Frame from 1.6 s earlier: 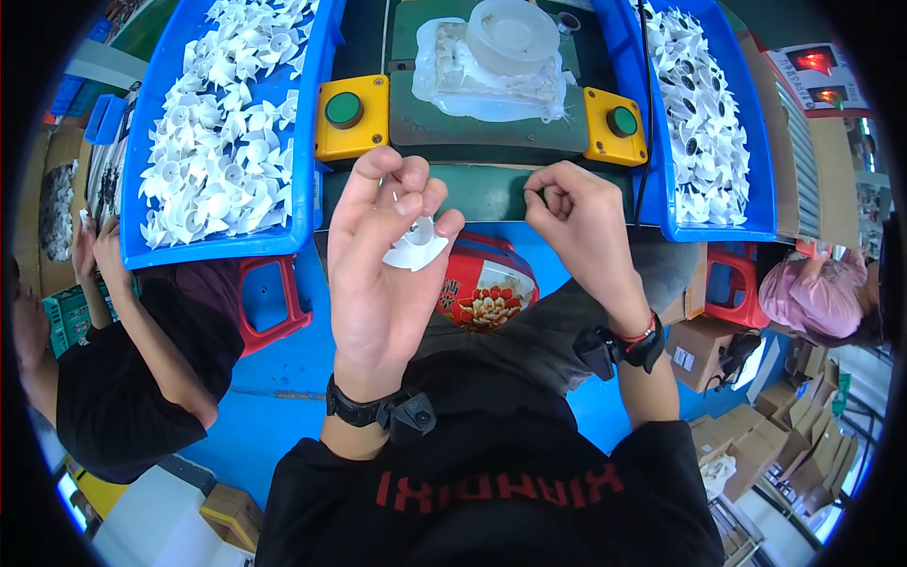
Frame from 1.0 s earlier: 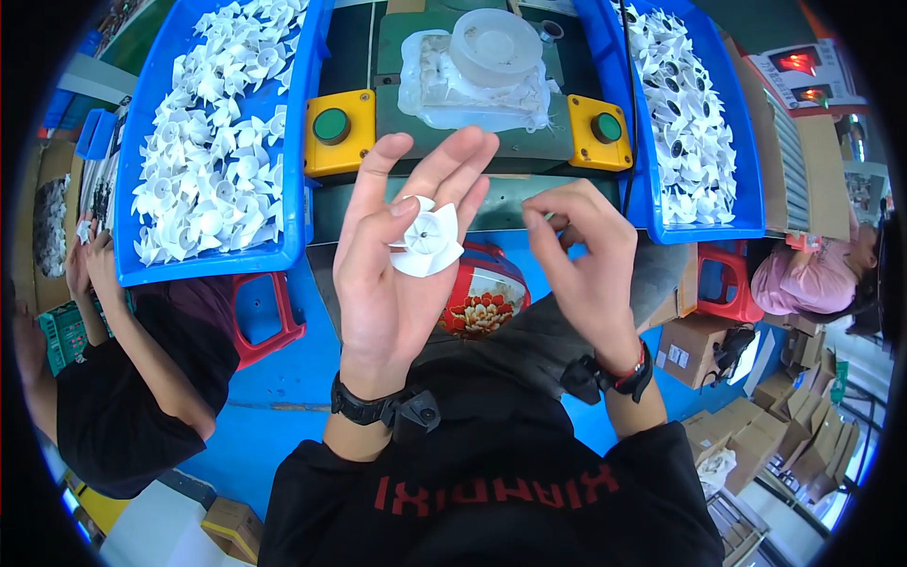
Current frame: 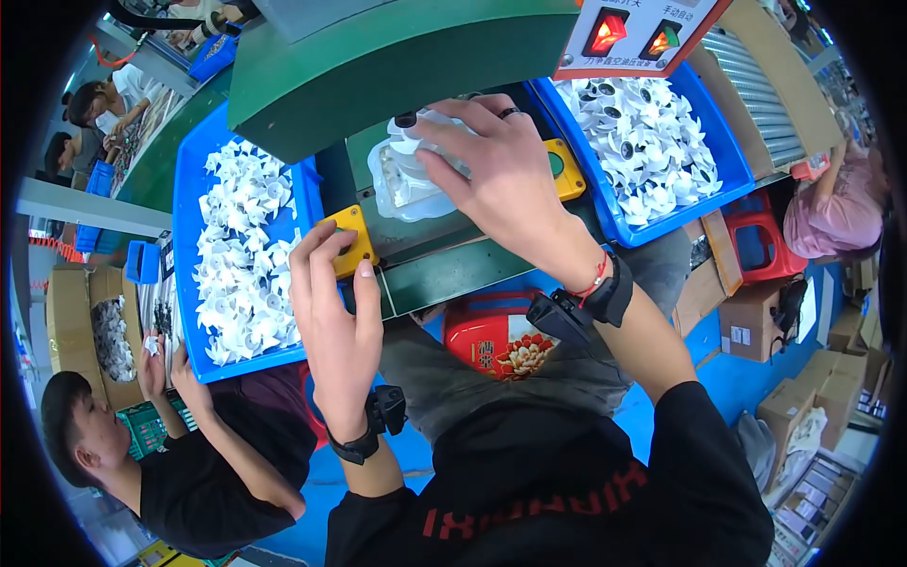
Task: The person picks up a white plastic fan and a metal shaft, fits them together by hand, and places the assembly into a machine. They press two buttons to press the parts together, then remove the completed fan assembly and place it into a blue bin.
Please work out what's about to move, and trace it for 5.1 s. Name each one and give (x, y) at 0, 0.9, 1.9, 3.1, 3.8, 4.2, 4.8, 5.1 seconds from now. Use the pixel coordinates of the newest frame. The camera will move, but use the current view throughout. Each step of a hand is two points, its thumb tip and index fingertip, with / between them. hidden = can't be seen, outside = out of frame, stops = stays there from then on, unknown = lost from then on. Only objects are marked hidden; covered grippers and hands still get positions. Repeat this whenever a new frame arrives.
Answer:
small dark metal rings: (506, 112) hidden (506, 101) (643, 164) hidden hidden (651, 147) (633, 162)
right hand: (440, 155)/(438, 130) (445, 142)/(437, 120) (458, 119)/(448, 101) (619, 163)/(630, 142) (676, 162)/(678, 158) (663, 156)/(665, 139) (642, 148)/(646, 126) (616, 165)/(620, 142)

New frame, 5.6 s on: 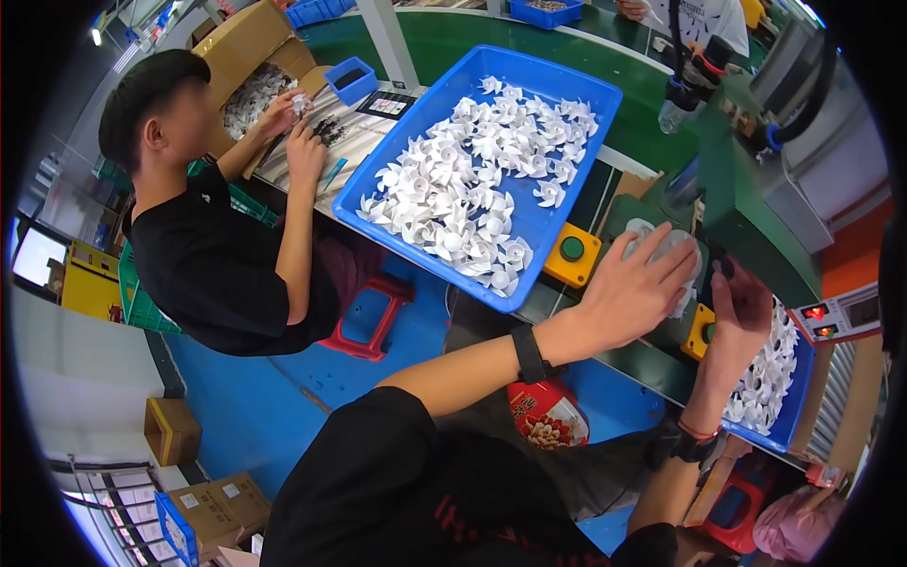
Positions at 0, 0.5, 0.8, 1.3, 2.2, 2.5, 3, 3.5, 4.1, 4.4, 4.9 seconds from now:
stack of metal rings: hidden hidden hidden hidden hidden hidden hidden hidden hidden (870, 323) (810, 349)
small dark metal rings: (727, 269) (714, 262) (707, 258) (694, 252) hidden hidden hidden hidden hidden hidden hidden
left hand: (676, 292)/(695, 257) (671, 300)/(695, 256) (647, 300)/(666, 254) (579, 280)/(585, 254) (681, 267)/(683, 233) (674, 269)/(678, 248) (726, 294)/(730, 280) (674, 280)/(681, 264) (706, 355)/(732, 335) (759, 390)/(781, 363) (496, 184)/(509, 166)
right hand: (724, 280)/(740, 264) (708, 247)/(727, 237) (712, 271)/(730, 257) (713, 357)/(726, 333) (732, 376)/(742, 367) (773, 420)/(776, 413) (845, 368)/(844, 365) (851, 323)/(852, 322) (861, 332)/(860, 337) (878, 311)/(873, 305) (831, 333)/(819, 334)

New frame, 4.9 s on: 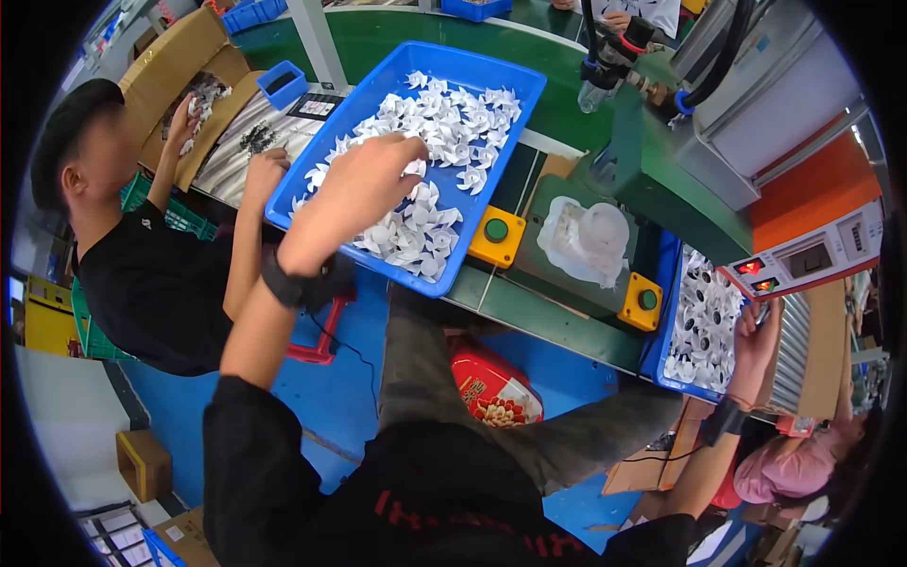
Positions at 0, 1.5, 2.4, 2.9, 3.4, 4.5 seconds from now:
white plastic fan: hidden (472, 108) (433, 124) (513, 153) (597, 226) (592, 242)
stack of metal rings: (761, 312) (741, 330) (738, 332) (737, 332) (728, 321) (658, 333)
left hand: (422, 176)/(434, 159) (472, 112)/(477, 120) (445, 136)/(442, 132) (503, 155)/(496, 142) (608, 223)/(599, 211) (499, 246)/(496, 234)
right hand: (782, 295)/(769, 297) (762, 314)/(754, 307) (760, 314)/(751, 310) (758, 311)/(749, 310) (743, 302)/(740, 295) (658, 330)/(662, 314)

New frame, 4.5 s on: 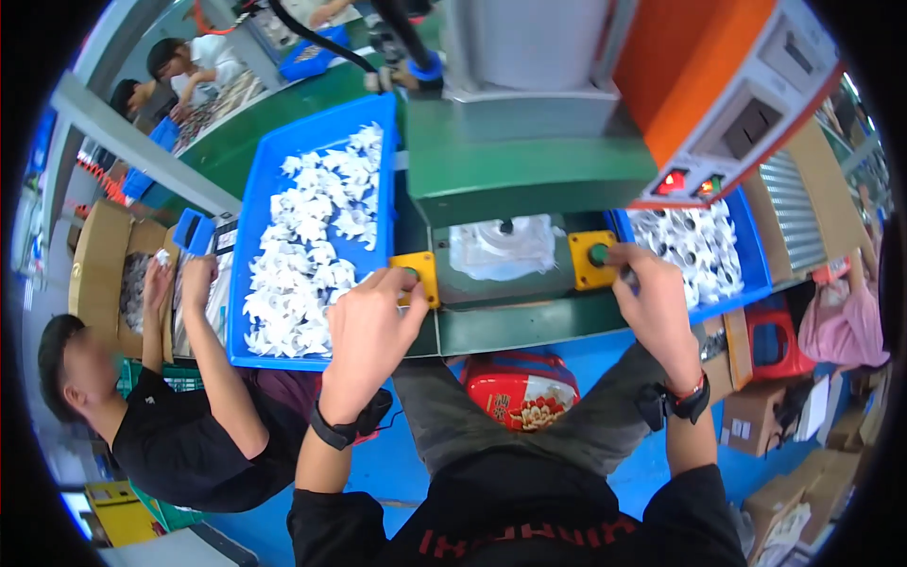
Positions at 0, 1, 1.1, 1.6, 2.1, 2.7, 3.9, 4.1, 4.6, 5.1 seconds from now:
white plastic fan: (505, 230) (505, 227) (532, 245) (573, 218) (582, 236) (588, 238) (582, 239) (600, 244) (643, 243) (667, 258)
white plastic fan: hidden (471, 251) (499, 264) (548, 239) (554, 260) (562, 262) (558, 265) (573, 265) (607, 267) hidden
stack of metal rings: (628, 276) (655, 326) (665, 336) (674, 350) (683, 349) (687, 346) (684, 344) (688, 355) (673, 350) (682, 349)
left hand: (415, 291)/(409, 280) (500, 245)/(487, 230) (524, 257)/(513, 240) (570, 238)/(567, 220) (576, 256)/(573, 238) (581, 255)/(575, 243) (578, 258)/(569, 248) (591, 264)/(584, 249) (630, 260)/(631, 245) (654, 269)/(655, 256)
right hand: (626, 273)/(621, 255) (648, 315)/(652, 313) (654, 323)/(658, 320) (672, 334)/(674, 334) (677, 330)/(678, 326) (680, 329)/(684, 322) (677, 327)/(680, 321) (682, 334)/(685, 329) (667, 333)/(672, 331) (671, 343)/(691, 335)

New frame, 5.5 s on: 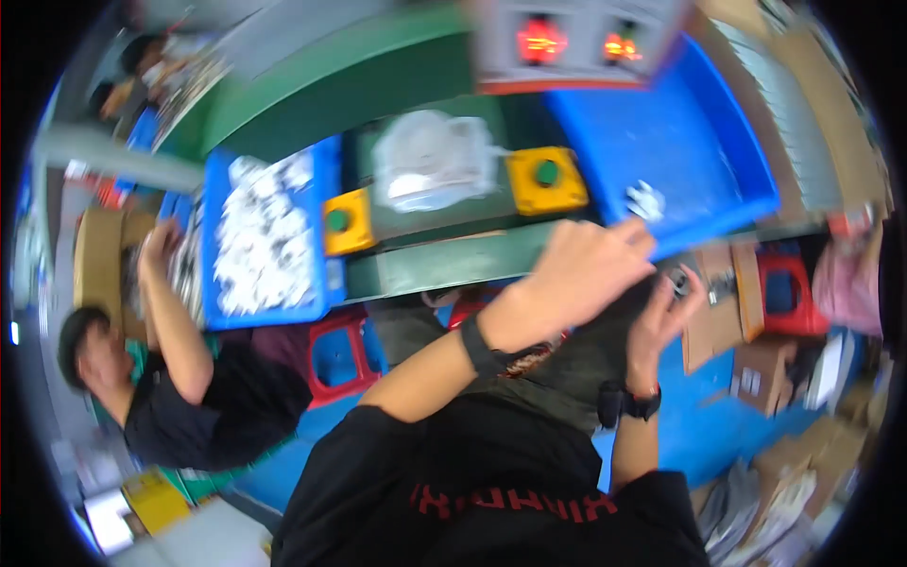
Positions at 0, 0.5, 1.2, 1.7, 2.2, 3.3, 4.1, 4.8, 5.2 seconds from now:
white plastic fan: hidden hidden (426, 149) (437, 146) (447, 143) (640, 176) (681, 167) stops
white plastic fan: hidden hidden hidden hidden hidden hidden (318, 241) (405, 148) (423, 145)
stack of metal rings: (679, 282) (710, 317) (655, 244) (608, 195) hidden (710, 205) (706, 197) (683, 195) (678, 189)
left hand: (644, 274)/(637, 256) (647, 281)/(637, 261) (434, 188)/(413, 154) (463, 173)/(431, 144) (389, 228)/(374, 207) (591, 182)/(577, 149) (331, 257)/(338, 218) (445, 128)/(439, 107) (451, 128)/(443, 106)
right hand: (673, 281)/(688, 268) (726, 278)/(736, 241) (474, 133)/(476, 106) (600, 186)/(593, 159) (600, 188)/(596, 167) (714, 185)/(726, 167) (694, 178)/(707, 179) (666, 180)/(675, 157) (660, 173)/(670, 152)

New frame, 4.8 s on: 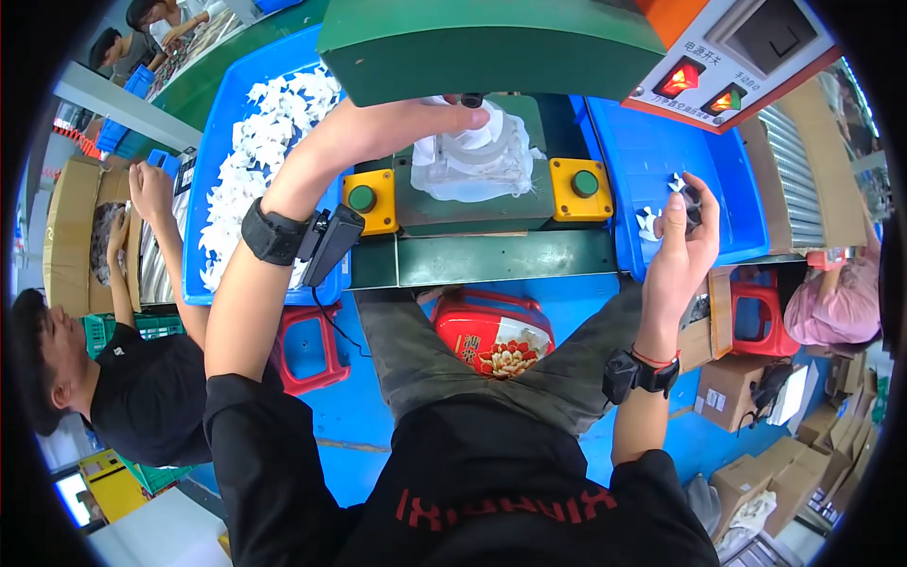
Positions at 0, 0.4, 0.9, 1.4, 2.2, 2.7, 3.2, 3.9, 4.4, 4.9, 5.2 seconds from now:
white plastic fan: (475, 123) (481, 126) (468, 123) (481, 124) (471, 128) (471, 128) (471, 128) (471, 128) (444, 135) (461, 126) (527, 140)
white plastic fan: hidden (403, 159) (392, 167) (385, 170) (415, 183) (433, 191) (372, 232) (394, 196) (434, 184) (479, 173) (507, 167)
stack of metal rings: (690, 211) (687, 205) (678, 200) (535, 133) (533, 132) (535, 115) (524, 118) (641, 206) (650, 211) stops
left hand: (488, 115)/(478, 94) (488, 117)/(477, 94) (494, 113)/(474, 93) (491, 117)/(482, 91) (431, 140)/(419, 134) (439, 199)/(434, 176) (389, 227)/(372, 217) (413, 192)/(401, 177) (480, 130)/(460, 101) (494, 125)/(459, 104) (537, 159)/(509, 146)
right hand: (678, 196)/(686, 176) (674, 190)/(683, 171) (666, 186)/(676, 164) (538, 145)/(541, 112) (522, 147)/(528, 115) (500, 113)/(500, 99) (497, 123)/(498, 104) (623, 193)/(623, 179) (633, 192)/(633, 193) stops

